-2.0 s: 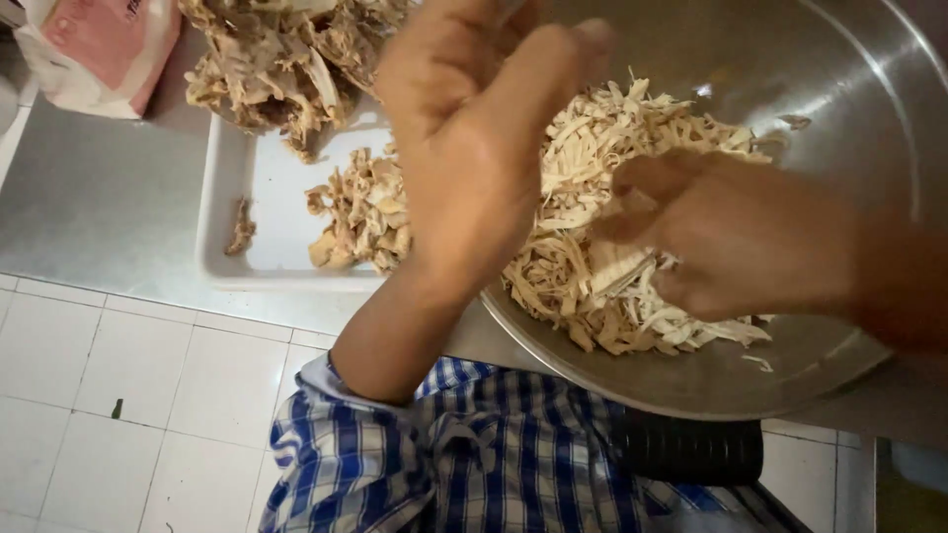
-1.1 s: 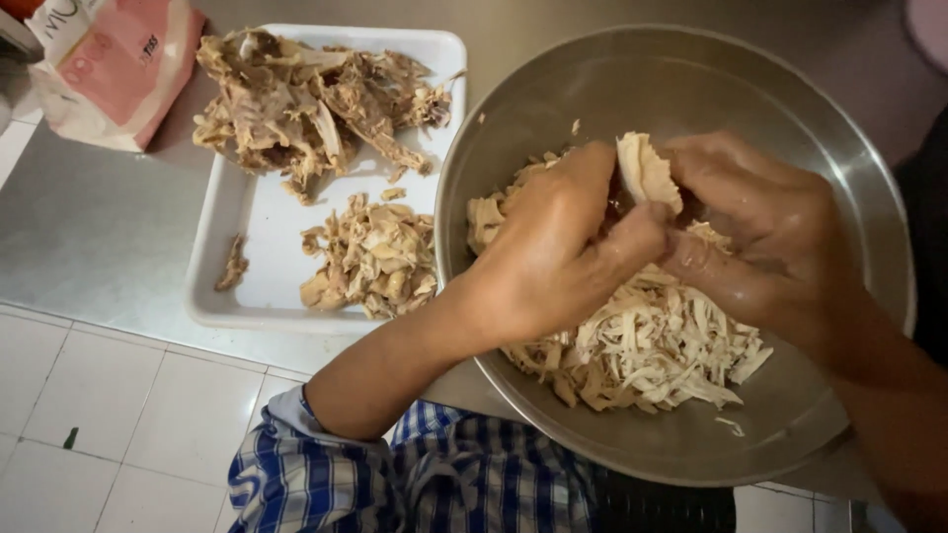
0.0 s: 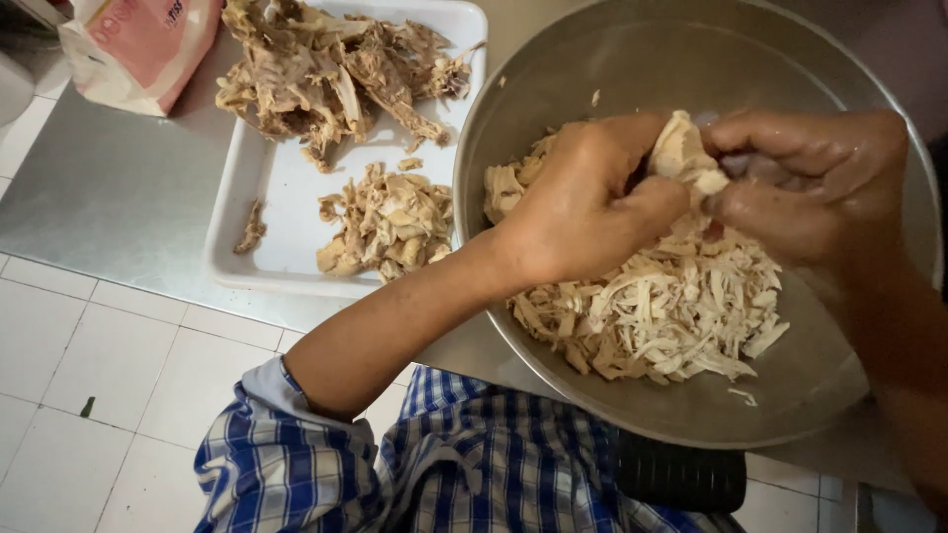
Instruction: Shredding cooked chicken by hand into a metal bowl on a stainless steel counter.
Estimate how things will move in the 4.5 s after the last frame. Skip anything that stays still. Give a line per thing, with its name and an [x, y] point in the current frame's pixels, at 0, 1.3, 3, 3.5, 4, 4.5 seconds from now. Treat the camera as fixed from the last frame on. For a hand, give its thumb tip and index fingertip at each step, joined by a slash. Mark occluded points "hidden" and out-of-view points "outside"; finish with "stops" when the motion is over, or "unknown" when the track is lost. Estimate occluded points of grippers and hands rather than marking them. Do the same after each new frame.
pale piece of cooked chicken breast: [684, 157] [686, 142] [639, 186] [653, 197] [647, 190] [650, 190]
left hand: [683, 181]/[685, 196] [646, 168]/[679, 115] [668, 210]/[640, 132] [676, 220]/[656, 144] [655, 204]/[639, 139] [674, 215]/[655, 145]
right hand: [703, 196]/[692, 146] [733, 170]/[718, 143] [684, 212]/[689, 203] [703, 230]/[691, 224] [760, 208]/[754, 218] [696, 211]/[699, 198]

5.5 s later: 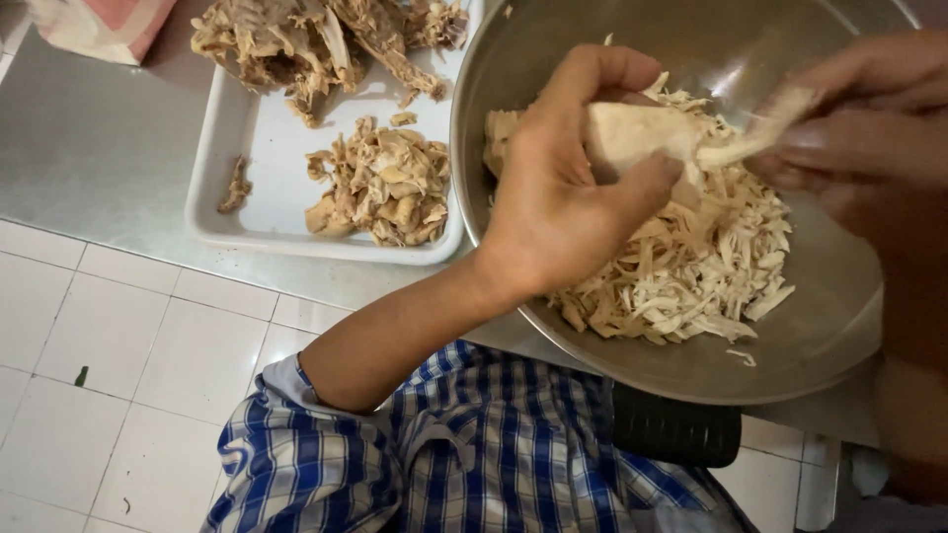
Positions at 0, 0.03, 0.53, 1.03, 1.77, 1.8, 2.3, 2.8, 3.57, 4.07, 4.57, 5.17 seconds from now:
pale piece of cooked chicken breast: [640, 136] [644, 136] [663, 147] [614, 115] [603, 111] [605, 111] [634, 133] [628, 127] [606, 109] [626, 107] [646, 102] [649, 112]
left hand: [669, 159]/[652, 84] [673, 159]/[656, 83] [676, 178]/[673, 81] [657, 146]/[632, 48] [638, 131]/[611, 64] [642, 134]/[617, 68] [663, 158]/[646, 91] [676, 145]/[648, 73] [653, 126]/[621, 69] [662, 126]/[632, 30] [689, 117]/[683, 31] [697, 160]/[680, 94]
right hand: [788, 118]/[788, 162] [764, 123]/[761, 134] [694, 192]/[679, 184] [745, 144]/[747, 137] [849, 181]/[866, 175] [805, 165]/[826, 162] [737, 179]/[712, 175] [693, 159]/[707, 150] [836, 123]/[855, 139] [683, 158]/[689, 155] [692, 136]/[720, 121] [704, 151]/[702, 148]

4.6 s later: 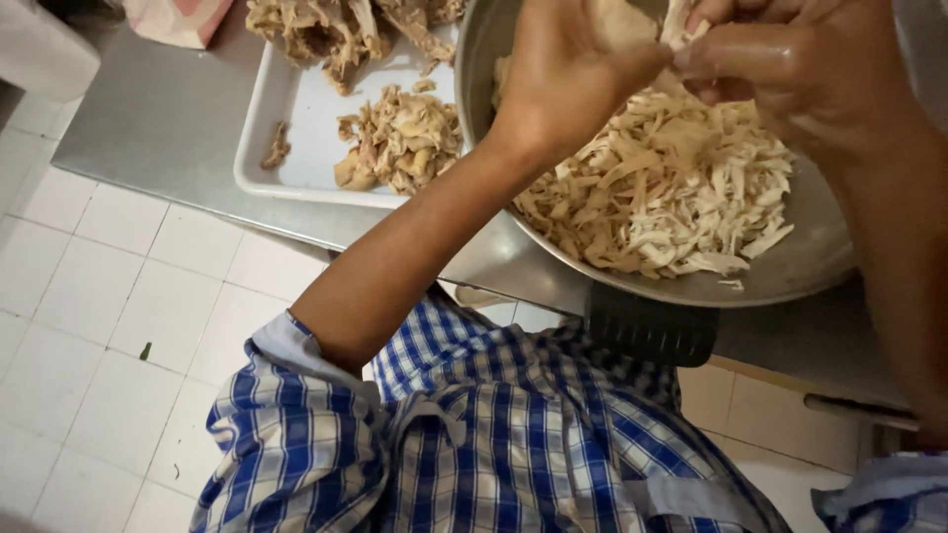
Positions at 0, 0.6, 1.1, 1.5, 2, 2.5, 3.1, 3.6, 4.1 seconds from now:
pale piece of cooked chicken breast: [628, 25] [627, 29] [585, 4] [621, 30] [574, 9] [568, 24] [623, 55] [596, 46] [605, 50]
left hand: [667, 36]/outside [671, 70]/[648, 2] [618, 42]/outside [668, 53]/[642, 5] [618, 28]/[605, 7] [615, 35]/[614, 38] [675, 54]/[659, 78] [641, 47]/[610, 84] [636, 83]/[635, 66]
right hand: [675, 59]/[698, 40] [683, 68]/[680, 63] outside [684, 66]/[682, 64] [786, 43]/[801, 29] [667, 133]/[671, 127] [688, 65]/[704, 70] [756, 25]/[762, 55] [704, 135]/[690, 113]

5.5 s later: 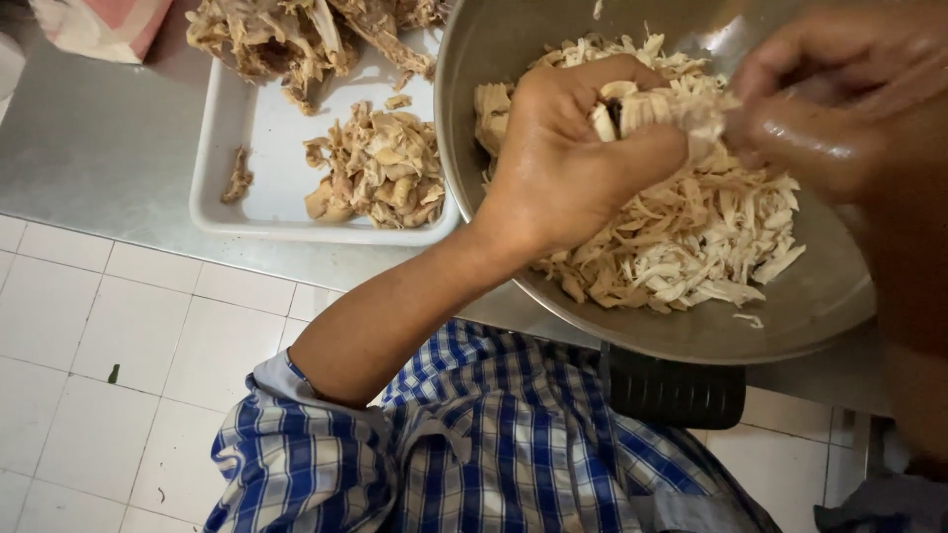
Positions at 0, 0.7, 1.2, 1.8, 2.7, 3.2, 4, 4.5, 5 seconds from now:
pale piece of cooked chicken breast: [649, 113] [652, 116] [656, 108] [676, 118] [680, 108] [658, 127] [653, 126] [647, 124] [670, 105]
left hand: [694, 129]/[688, 145] [684, 131]/[683, 148] [684, 128]/[686, 144] [710, 133]/[700, 151] [726, 140]/[716, 145] [697, 137]/[698, 149] [688, 136]/[683, 153] [685, 137]/[685, 150] [673, 128]/[712, 31]
right hand: [724, 103]/[730, 123] [718, 133]/[724, 149] [694, 129]/[706, 115] [693, 147]/[700, 160] [723, 137]/[723, 115] [767, 164]/[753, 156] [702, 133]/[712, 154] [729, 101]/[725, 140] [731, 119]/[731, 106]

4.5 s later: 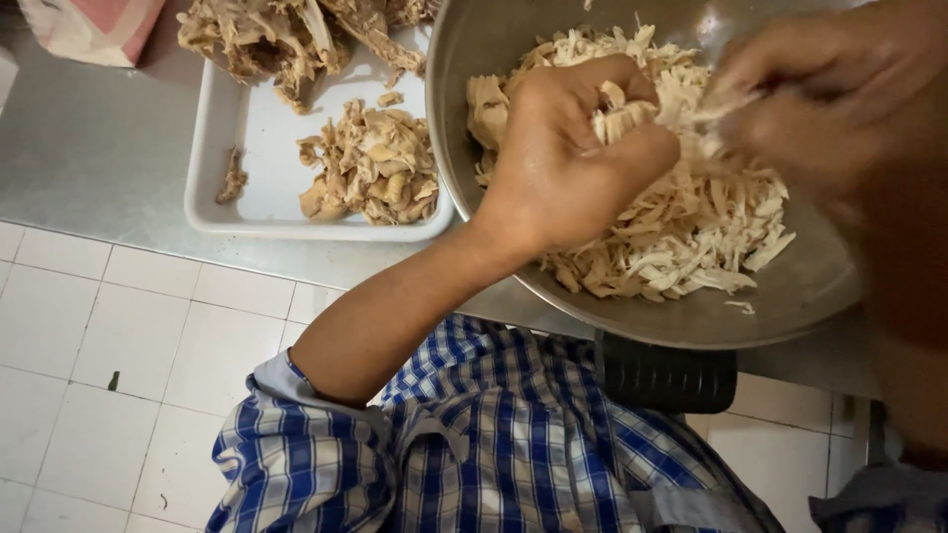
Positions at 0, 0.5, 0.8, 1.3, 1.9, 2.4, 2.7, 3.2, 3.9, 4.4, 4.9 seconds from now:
pale piece of cooked chicken breast: [631, 116] [652, 95] [664, 92] [578, 59] [659, 98] [672, 88] [673, 98] [616, 61] [618, 59] [655, 73] [640, 86]
left hand: [667, 126]/[668, 140] [656, 119]/[689, 22] [672, 116]/[658, 118] [608, 68]/[623, 51] [668, 122]/[668, 135] [682, 118]/[677, 142] [682, 129]/[673, 157] [647, 79]/[652, 111] [647, 79]/[640, 128] [662, 95]/[652, 125] [659, 106]/[670, 39]
right hand: [711, 91]/[708, 130] [712, 108]/[712, 96] [678, 129]/[689, 134] [846, 61]/[867, 25] [778, 134]/[773, 104] [698, 113]/[699, 106] [716, 120]/[702, 144] [789, 70]/[787, 57] [763, 84]/[757, 96] [692, 95]/[710, 116] [731, 95]/[722, 65]

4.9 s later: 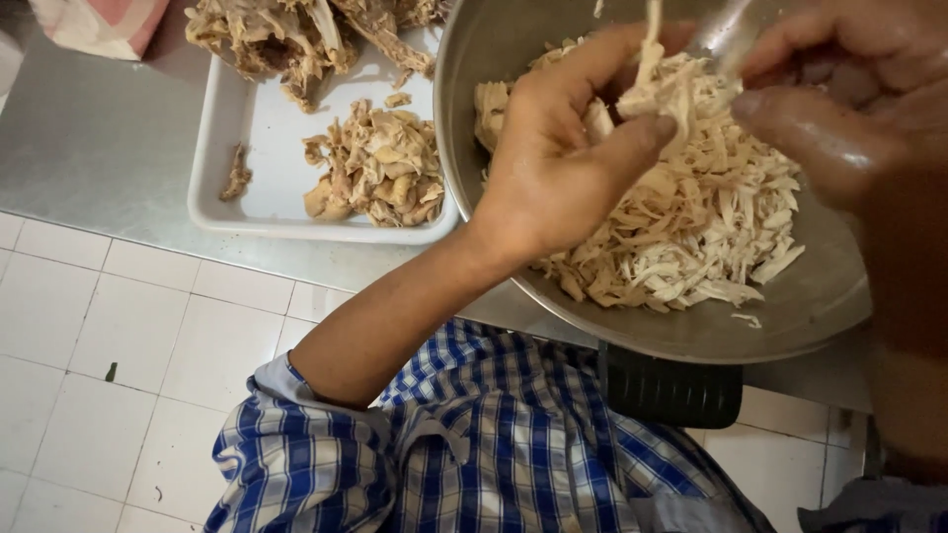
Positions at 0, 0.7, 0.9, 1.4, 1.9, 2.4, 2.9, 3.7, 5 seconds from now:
pale piece of cooked chicken breast: [652, 95] [645, 87] [676, 108] [662, 82] [697, 110] [693, 93] [628, 66] [662, 95] [626, 77]
left hand: [670, 115]/[684, 50] [672, 106]/[629, 113] [698, 143]/[670, 125] [669, 106]/[689, 63] [688, 119]/[679, 110] [683, 103]/[695, 73] [617, 68]/[626, 89] [670, 114]/[670, 130] [633, 69]/[636, 91]
right hand: [744, 107]/[735, 77] [799, 94]/[820, 90] [699, 124]/[712, 150] [784, 104]/[807, 117] [730, 118]/[730, 129] [735, 105]/[722, 90] [805, 129]/[812, 104] [791, 153]/[783, 141] [746, 67]/[765, 116]

